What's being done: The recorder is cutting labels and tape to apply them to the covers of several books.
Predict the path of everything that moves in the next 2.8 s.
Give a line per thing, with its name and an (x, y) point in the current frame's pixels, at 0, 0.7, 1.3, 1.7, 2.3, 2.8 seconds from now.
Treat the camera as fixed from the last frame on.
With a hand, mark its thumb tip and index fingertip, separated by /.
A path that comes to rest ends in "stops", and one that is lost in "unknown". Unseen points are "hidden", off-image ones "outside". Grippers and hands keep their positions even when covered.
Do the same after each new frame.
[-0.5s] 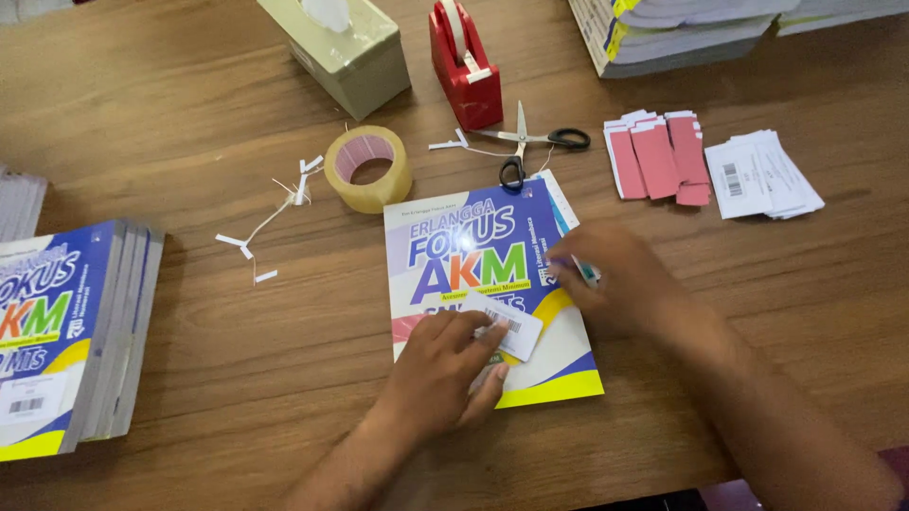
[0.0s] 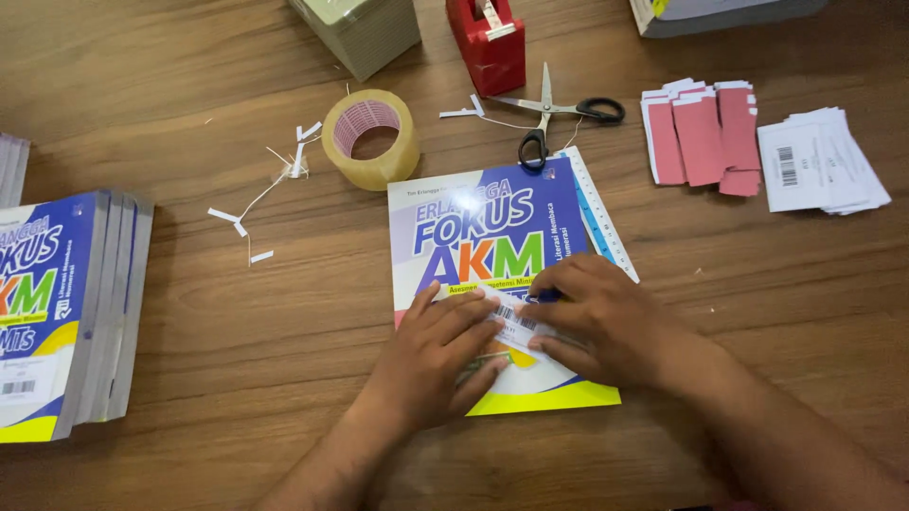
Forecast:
Erlangga Fokus AKM book: (501, 288) (490, 274) (433, 264) (423, 256) stops
white barcode label: (517, 324) (533, 341) (491, 329) (489, 323) (483, 324) (480, 326)
left hand: (500, 362)/(498, 326) (508, 426)/(486, 277) (455, 405)/(428, 269) (467, 370)/(448, 288) (460, 356)/(447, 307) (457, 356)/(440, 307)
right hand: (538, 342)/(526, 313) (549, 336)/(534, 316) (508, 342)/(498, 309) (527, 342)/(507, 285) (508, 345)/(502, 306) (505, 349)/(499, 309)

